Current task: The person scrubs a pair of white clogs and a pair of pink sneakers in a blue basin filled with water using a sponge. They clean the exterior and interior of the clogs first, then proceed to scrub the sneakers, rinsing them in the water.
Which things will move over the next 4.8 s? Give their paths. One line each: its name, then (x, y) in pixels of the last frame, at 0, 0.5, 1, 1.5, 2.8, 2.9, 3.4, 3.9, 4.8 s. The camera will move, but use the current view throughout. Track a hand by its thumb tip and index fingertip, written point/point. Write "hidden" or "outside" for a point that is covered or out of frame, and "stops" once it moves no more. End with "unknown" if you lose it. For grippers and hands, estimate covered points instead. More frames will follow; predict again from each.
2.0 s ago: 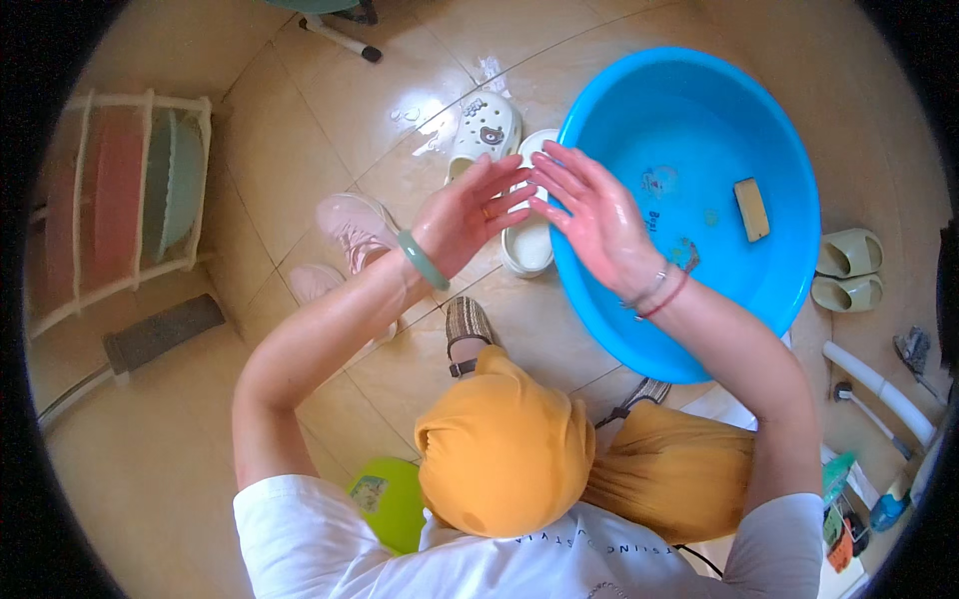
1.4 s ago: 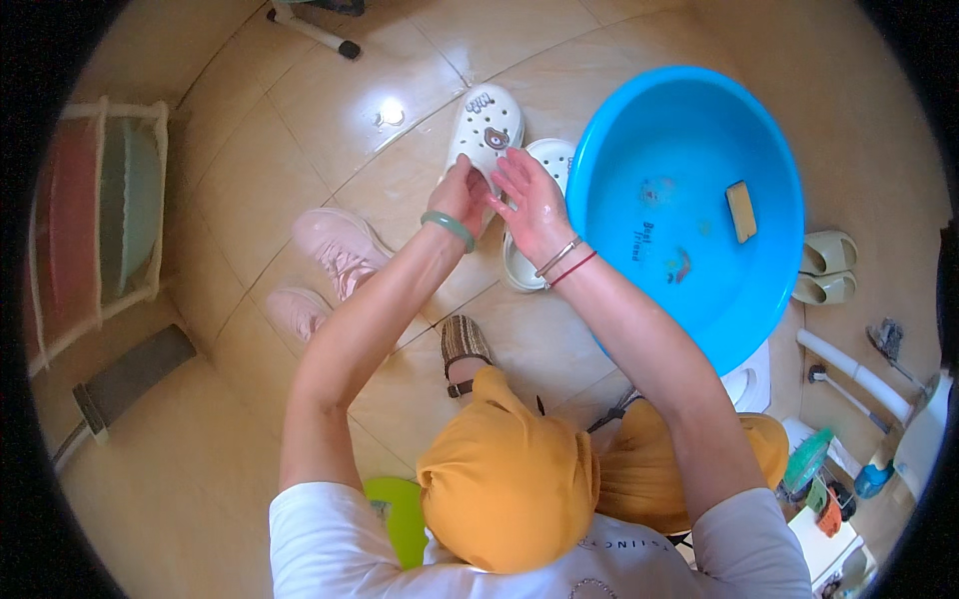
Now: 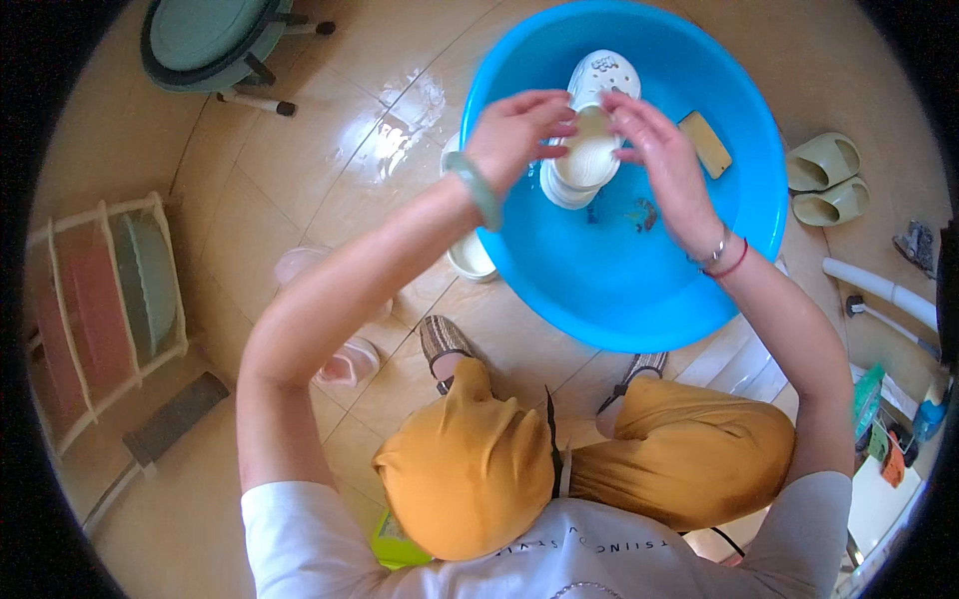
white clog with bear charm: (590, 129) (691, 117) stops
white clog with bear charm: (465, 225) (465, 199) (430, 201) (621, 156) (628, 164) (622, 169) (665, 152) (633, 196) (618, 176)
wooden scrub brush with red bristles: (704, 145) (704, 145) (704, 145) (704, 145) (684, 152) (678, 148) (690, 144) (678, 152) (660, 151)
left hand: (561, 96)/(569, 96) (470, 184)/(440, 169) (418, 164)/(415, 167) (568, 87)/(555, 80) (632, 170)/(651, 149) (624, 174)/(644, 153) (644, 159)/(640, 151) (629, 195)/(638, 217) (617, 150)/(640, 154)
right hand: (619, 114)/(596, 105) (459, 243)/(483, 234) (443, 193)/(428, 205) (682, 141)/(637, 139) (662, 159)/(676, 133) (660, 156)/(672, 131) (688, 127)/(690, 122) (666, 154)/(683, 135) (649, 160)/(652, 136)

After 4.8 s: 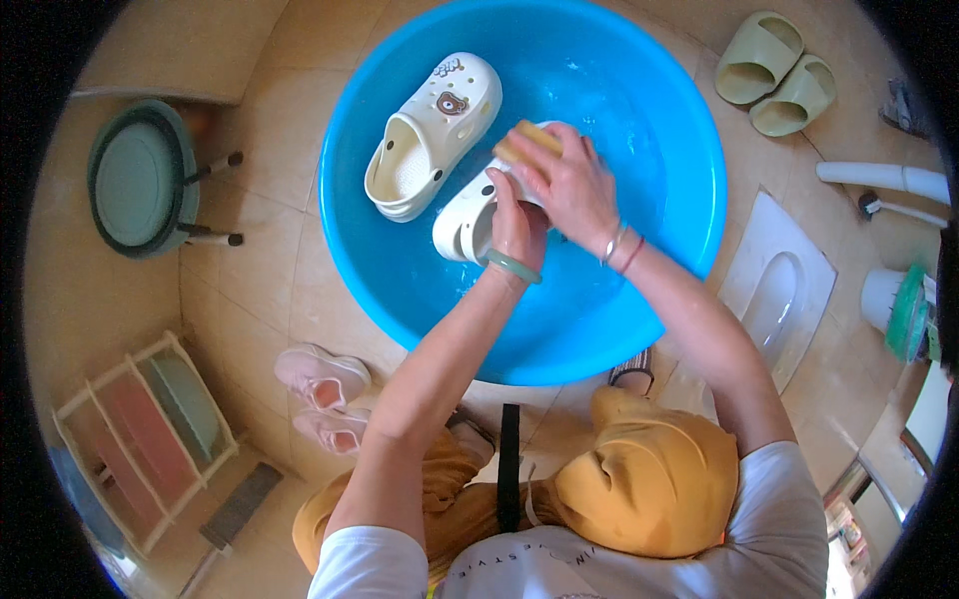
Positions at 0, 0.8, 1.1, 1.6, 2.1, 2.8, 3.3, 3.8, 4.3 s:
white clog with bear charm: (487, 202) (521, 189) (491, 191) (507, 214) (510, 186) (538, 171) (540, 186) (549, 177) (543, 185)
wooden scrub brush with red bristles: (530, 148) (597, 121) (532, 139) (549, 132) (585, 138) (538, 172) (598, 134) (564, 151) (608, 110)
left hand: (489, 170)/(530, 155) (495, 156)/(530, 147) (478, 160)/(519, 145) (497, 171)/(537, 168) (539, 160)/(548, 184) (498, 156)/(539, 145) (510, 150)/(546, 152) (520, 147)/(547, 142) (562, 176)/(563, 173)
right hand: (525, 163)/(521, 135) (598, 104)/(594, 104) (524, 161)/(517, 138) (536, 147)/(531, 134) (593, 109)/(576, 124) (528, 192)/(527, 152) (590, 134)/(600, 116) (550, 175)/(549, 134) (597, 87)/(578, 87)

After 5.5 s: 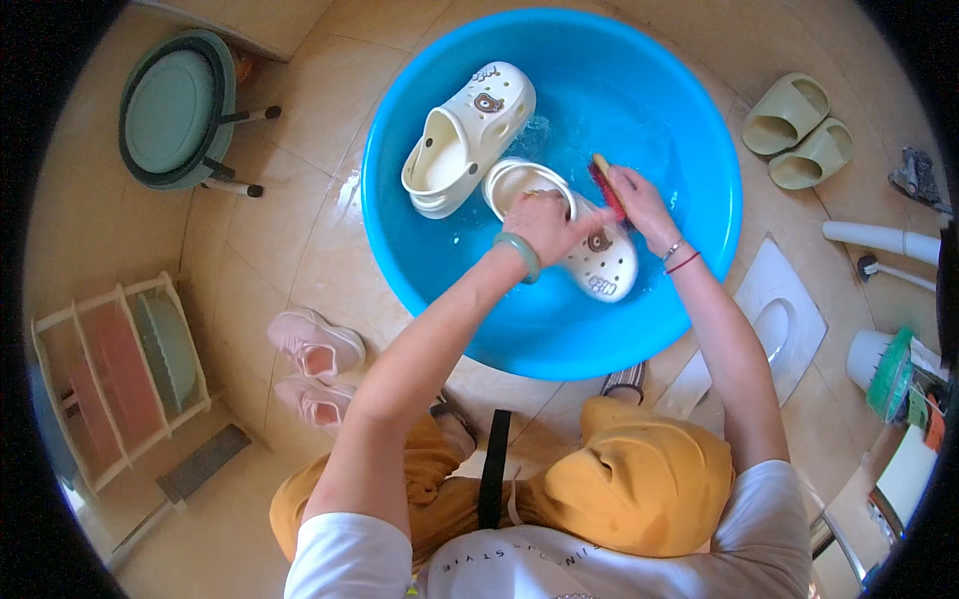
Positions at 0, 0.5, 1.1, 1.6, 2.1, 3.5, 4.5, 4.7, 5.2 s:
white clog with bear charm: (468, 138) (468, 138) (468, 138) (468, 138) (473, 125) (495, 171) (498, 170) (485, 167) (492, 174)
white clog with bear charm: (566, 228) (553, 237) (557, 253) (570, 231) (500, 237) stops
wooden scrub brush with red bristles: (607, 186) (582, 165) (574, 151) (647, 139) (580, 203) (594, 135) (595, 124) (623, 150) (586, 112)
left hand: (606, 221)/(568, 217) (591, 236)/(571, 211) (583, 220)/(564, 187) (614, 262)/(626, 232) (503, 146)/(476, 140) (494, 124)/(525, 128) (519, 155)/(539, 154) (521, 150)/(538, 142) (536, 160)/(548, 165)
right hand: (610, 169)/(606, 171) (590, 164)/(593, 139) (561, 169)/(566, 138) (643, 119)/(636, 117) (577, 222)/(569, 201) (580, 173)/(591, 137) (588, 128)/(599, 106) (613, 145)/(630, 130) (576, 123)/(584, 96)

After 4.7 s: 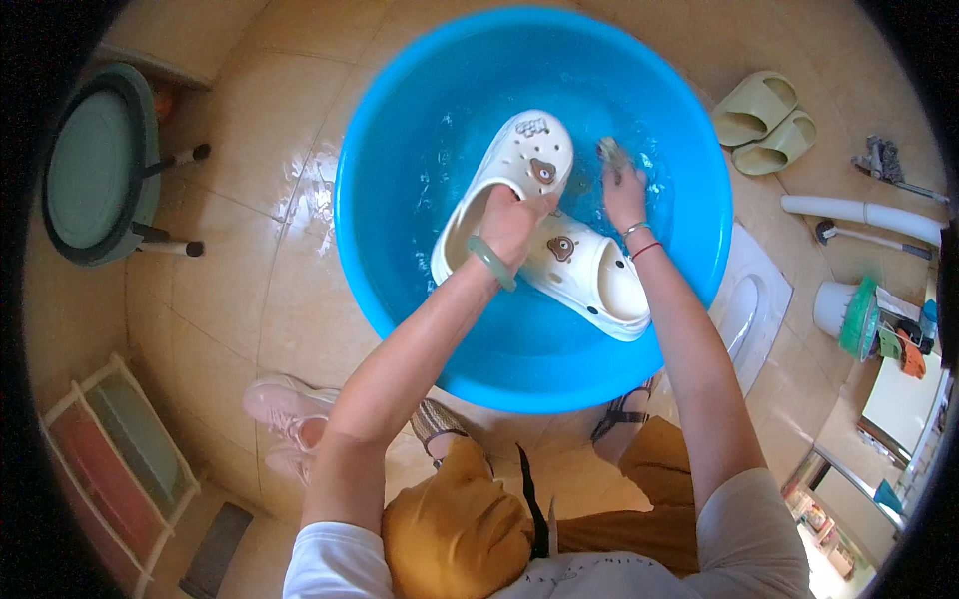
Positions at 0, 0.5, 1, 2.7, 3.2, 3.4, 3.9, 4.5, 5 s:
white clog with bear charm: (505, 192) (504, 197) (496, 212) (478, 209) (490, 197) (478, 227) (518, 217) (506, 198) (477, 214)
wooden scrub brush with red bristles: (611, 159) (603, 130) (581, 161) (530, 183) (525, 201) (525, 129) (581, 154) (589, 157) (517, 166)
left hand: (540, 171)/(546, 159) (549, 180)/(550, 182) (561, 218)/(551, 194) (475, 160)/(542, 159) (452, 155)/(530, 155) (483, 163)/(544, 162) (484, 174)/(548, 168) (502, 165)/(523, 160) (556, 212)/(554, 191)
right hand: (603, 154)/(615, 138) (593, 141)/(600, 113) (570, 172)/(575, 146) (522, 204)/(525, 171) (515, 231)/(517, 197) (516, 144)/(513, 125) (575, 164)/(583, 141) (593, 134)/(588, 124) (512, 185)/(504, 157)

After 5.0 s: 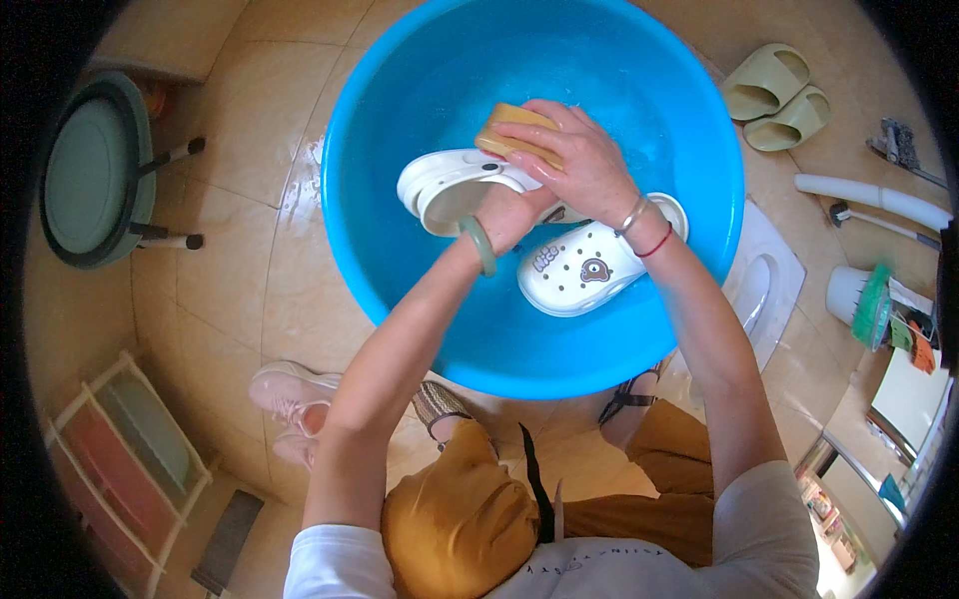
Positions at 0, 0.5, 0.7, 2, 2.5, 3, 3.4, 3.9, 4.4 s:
white clog with bear charm: (479, 187) (506, 159) (520, 150) (527, 213) (534, 218) (532, 218) (533, 236) (500, 209) (517, 190)
wooden scrub brush with red bristles: (521, 136) (568, 173) (582, 141) (538, 163) (559, 139) (583, 102) (552, 101) (571, 128) (579, 145)
left hand: (564, 185)/(562, 163) (524, 143)/(500, 105) (511, 122)/(493, 92) (488, 130)/(515, 151) (507, 129)/(531, 156) (523, 141)/(528, 167) (571, 196)/(519, 118) (513, 156)/(489, 124) (531, 155)/(514, 118)
right hand: (516, 156)/(508, 128) (566, 149)/(566, 136) (586, 118)/(591, 120) (528, 186)/(530, 152) (550, 158)/(554, 127) (575, 84)/(577, 85) (569, 91)/(546, 85) (579, 136)/(573, 104) (567, 180)/(557, 133)

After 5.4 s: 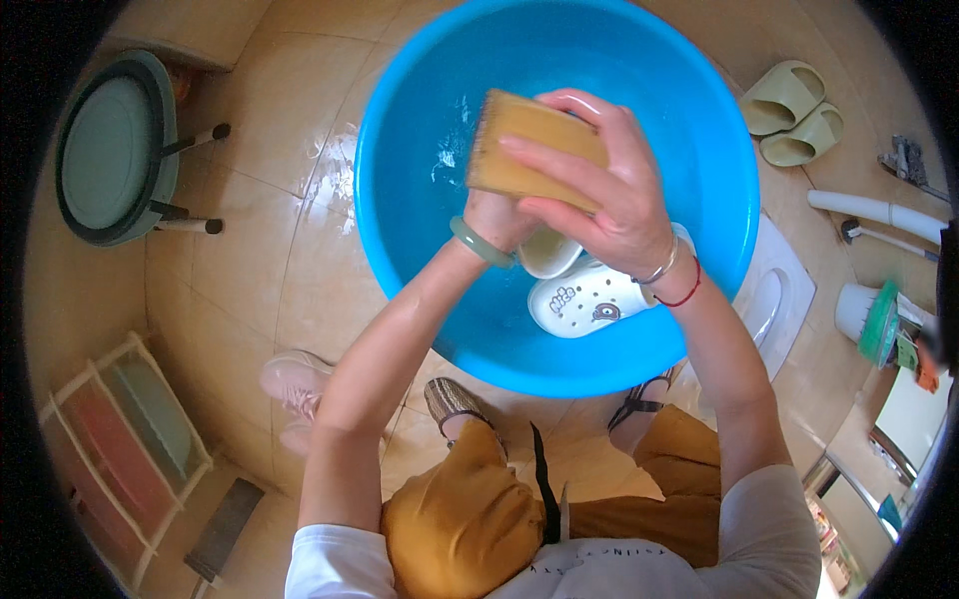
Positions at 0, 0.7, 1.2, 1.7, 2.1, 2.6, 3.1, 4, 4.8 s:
white clog with bear charm: (548, 252) (512, 157) (514, 245) (529, 207) (532, 215) (543, 212) (528, 211) (540, 188) (522, 234)
wooden scrub brush with red bristles: (539, 150) (604, 137) (561, 147) (599, 139) (582, 139) (597, 123) (557, 133) (615, 116) (632, 174)
left hand: (575, 172)/(557, 135) (531, 118)/(501, 65) (565, 201)/(512, 132) (556, 217)/(509, 105) (550, 195)/(515, 102) (548, 197)/(523, 101) (539, 189)/(497, 104) (541, 167)/(510, 120) (540, 142)/(514, 133)
right hand: (523, 205)/(508, 149) (601, 129)/(605, 113) (552, 171)/(547, 137) (582, 165)/(587, 128) (563, 160)/(571, 129) (583, 137)/(590, 113) (545, 147)/(546, 123) (602, 122)/(608, 99) (542, 129)/(551, 136)

